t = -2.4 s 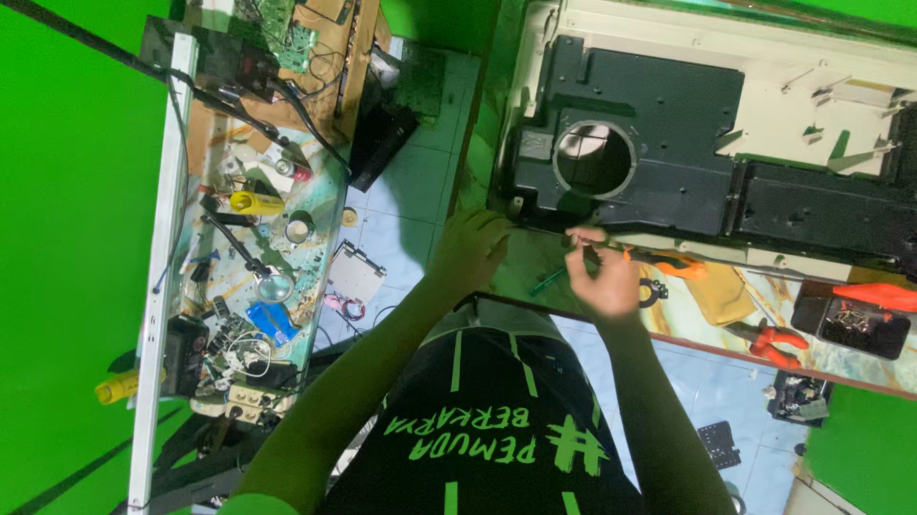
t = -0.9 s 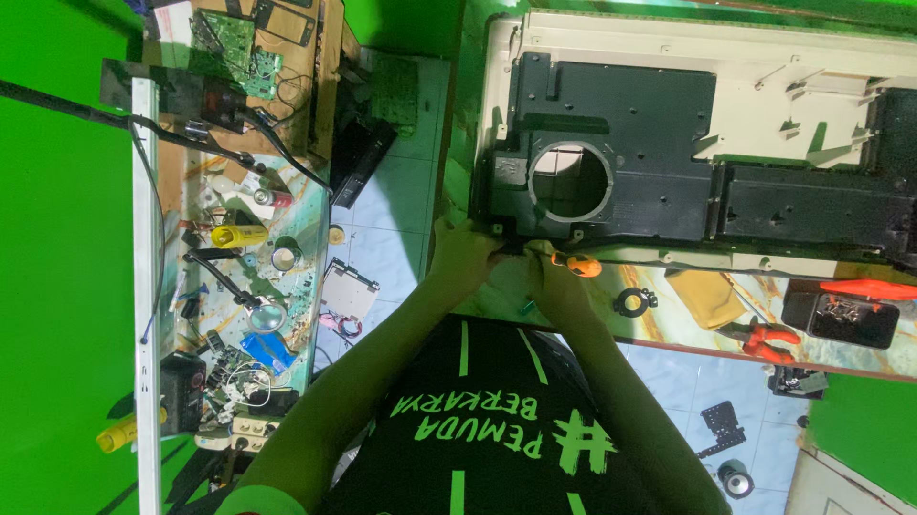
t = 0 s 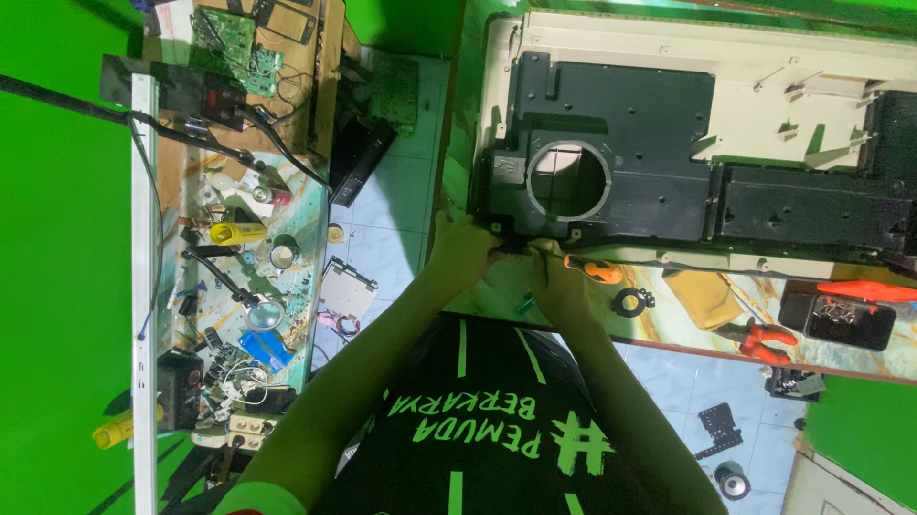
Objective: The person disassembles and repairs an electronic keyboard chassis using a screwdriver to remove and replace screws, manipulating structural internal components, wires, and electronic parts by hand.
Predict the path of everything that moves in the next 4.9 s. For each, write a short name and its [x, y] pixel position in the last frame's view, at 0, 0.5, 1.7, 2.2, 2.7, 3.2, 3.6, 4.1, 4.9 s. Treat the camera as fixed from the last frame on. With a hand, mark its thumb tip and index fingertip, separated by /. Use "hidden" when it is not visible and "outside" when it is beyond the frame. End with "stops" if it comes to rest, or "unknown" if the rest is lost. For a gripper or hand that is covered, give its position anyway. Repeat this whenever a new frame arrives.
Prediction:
orange and black screwdriver: [576, 265] [573, 259] [546, 242] [539, 247] [536, 245] [541, 246] [548, 248] [536, 249] [532, 239]
left hand: [500, 259]/[499, 249] [504, 257]/[499, 246] [537, 248]/[550, 229] [533, 251]/[540, 239] [535, 258]/[541, 237] [534, 260]/[536, 234] [538, 265]/[548, 242] [528, 262]/[542, 234] [518, 256]/[546, 234]
right hand: [536, 259]/[536, 247] [536, 262]/[536, 248] [556, 277]/[569, 233] [545, 266]/[548, 250] [539, 264]/[539, 235] [553, 263]/[563, 229] [551, 264]/[557, 235] [549, 280]/[560, 227] [550, 280]/[564, 220]

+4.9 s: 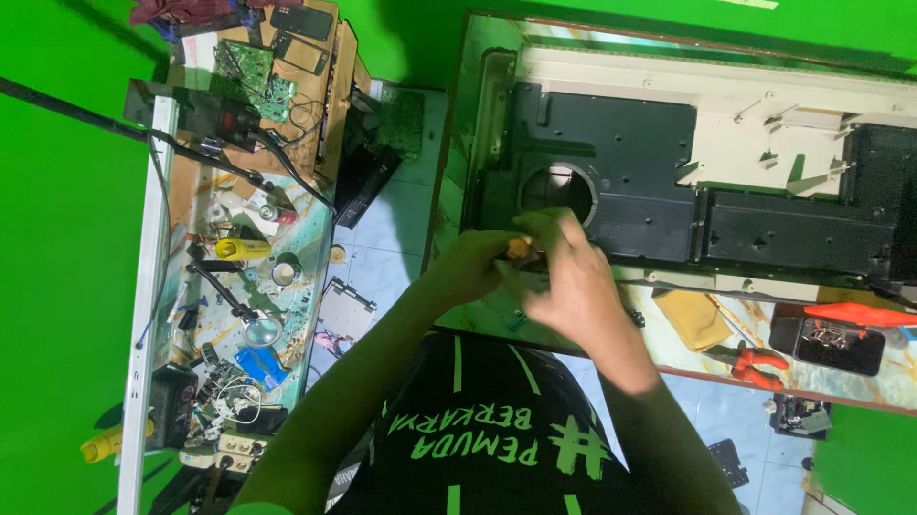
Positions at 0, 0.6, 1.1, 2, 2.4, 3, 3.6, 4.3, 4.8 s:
orange and black screwdriver: [517, 249] [530, 247] [537, 245] [530, 236] [554, 232] [574, 217] [491, 182] [566, 304] [783, 353]
left hand: [505, 266]/[531, 245] [523, 274]/[539, 260] [510, 258]/[505, 257] [512, 252]/[511, 222] [492, 269]/[497, 241] [499, 263]/[500, 253] [489, 259]/[501, 238] [586, 363]/[601, 347] [788, 429]/[791, 414]
right hand: [534, 288]/[547, 231] [522, 260]/[523, 208] [529, 253]/[546, 220] [523, 264]/[520, 254] [528, 254]/[531, 247] [520, 253]/[522, 249] [525, 282]/[520, 279] [579, 379]/[592, 358] [795, 437]/[817, 424]

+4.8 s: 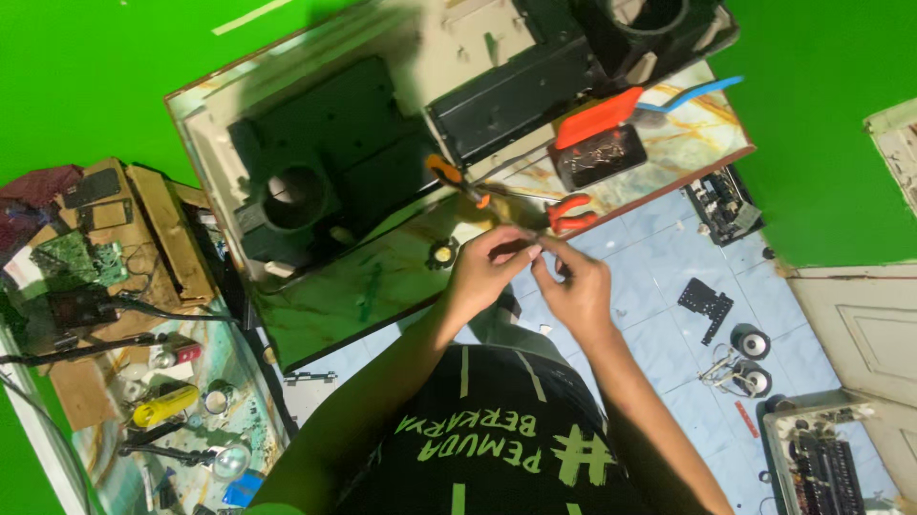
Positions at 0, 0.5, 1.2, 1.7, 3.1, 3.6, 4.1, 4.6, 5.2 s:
orange and black screwdriver: [480, 200] [573, 101] [500, 207] [315, 241] [251, 266] [258, 258] [227, 250] [173, 246] [186, 240]
left hand: [532, 254]/[532, 240] [599, 168]/[601, 143] [415, 243]/[405, 226] [221, 280]/[219, 270] [228, 275]/[224, 262] [230, 274]/[227, 256] [202, 261]/[217, 246] [197, 257]/[206, 242] [194, 257]/[203, 251]
right hand: [536, 257]/[542, 236] [613, 158]/[611, 149] [429, 247]/[418, 238] [252, 270]/[241, 255] [225, 266]/[228, 262] [238, 270]/[240, 269] [242, 279]/[232, 261] [125, 255]/[126, 237] [144, 252]/[140, 224]

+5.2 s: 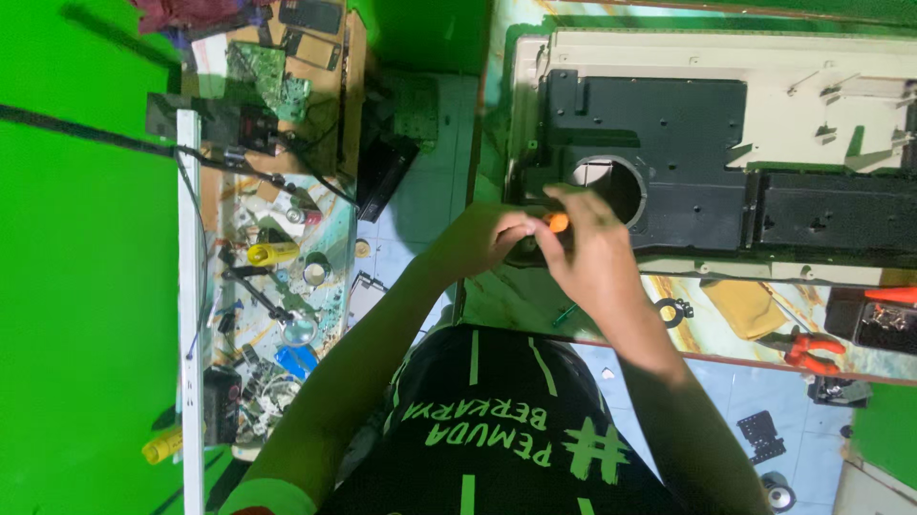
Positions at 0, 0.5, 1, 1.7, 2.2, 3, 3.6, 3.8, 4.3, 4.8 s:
orange and black screwdriver: [556, 223] [542, 233] [526, 215] [533, 232] [536, 224] [539, 213] [538, 208] [536, 208] [533, 206] [534, 224]
left hand: [530, 230]/[535, 227] [533, 239]/[539, 215] [519, 225]/[528, 220] [520, 233]/[545, 227] [511, 254]/[521, 242] [518, 213]/[535, 212] [519, 220]/[531, 225] [495, 215]/[528, 229] [520, 220]/[523, 224] [523, 221]/[529, 231]
right hand: [536, 226]/[549, 196] [543, 234]/[557, 222] [513, 211]/[543, 217] [531, 217]/[559, 219] [515, 230]/[549, 223] [523, 197]/[557, 190] [525, 195]/[572, 180] [511, 194]/[560, 183] [514, 208]/[579, 171] [516, 237]/[536, 241]

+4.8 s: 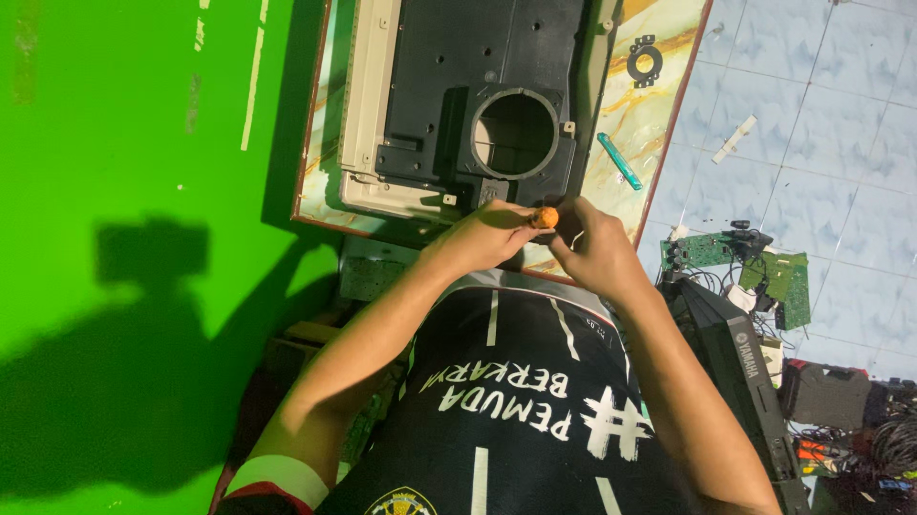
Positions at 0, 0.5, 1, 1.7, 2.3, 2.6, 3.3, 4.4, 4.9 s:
orange and black screwdriver: [543, 217] [555, 227] [595, 233] [643, 222] [728, 197] [657, 108] [804, 64] outside outside
left hand: [539, 230]/[549, 222] [553, 231]/[568, 216] [508, 210]/[525, 200] [513, 238]/[517, 229] [533, 216]/[534, 213] [571, 194]/[566, 226] [769, 138]/[758, 182] outside outside
right hand: [555, 239]/[560, 216] [538, 244]/[545, 237] [543, 236]/[547, 225] [550, 226]/[551, 222] [580, 205]/[568, 206] [610, 212]/[595, 201] [810, 163]/[798, 162] outside outside

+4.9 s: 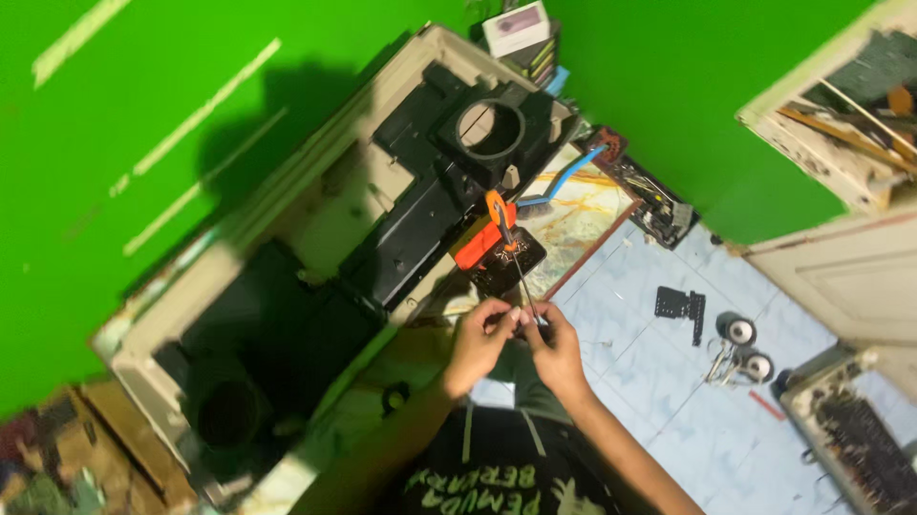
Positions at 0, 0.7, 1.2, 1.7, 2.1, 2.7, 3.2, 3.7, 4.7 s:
orange and black screwdriver: [510, 246] [493, 213] [487, 221] [384, 389] outside [239, 475] [283, 455] outside outside
black screw box with orange lid: [502, 255] [498, 258] [504, 272] [421, 413] outside [292, 489] outside outside outside
left hand: [516, 313]/[515, 315] [488, 286]/[464, 283] [490, 312]/[474, 296] [405, 486]/[391, 462] outside outside outside outside outside
right hand: [523, 317]/[522, 314] [532, 244]/[537, 234] [546, 256]/[543, 246] [457, 410]/[455, 396] outside [303, 494]/[311, 475] [292, 499]/[301, 495] outside outside

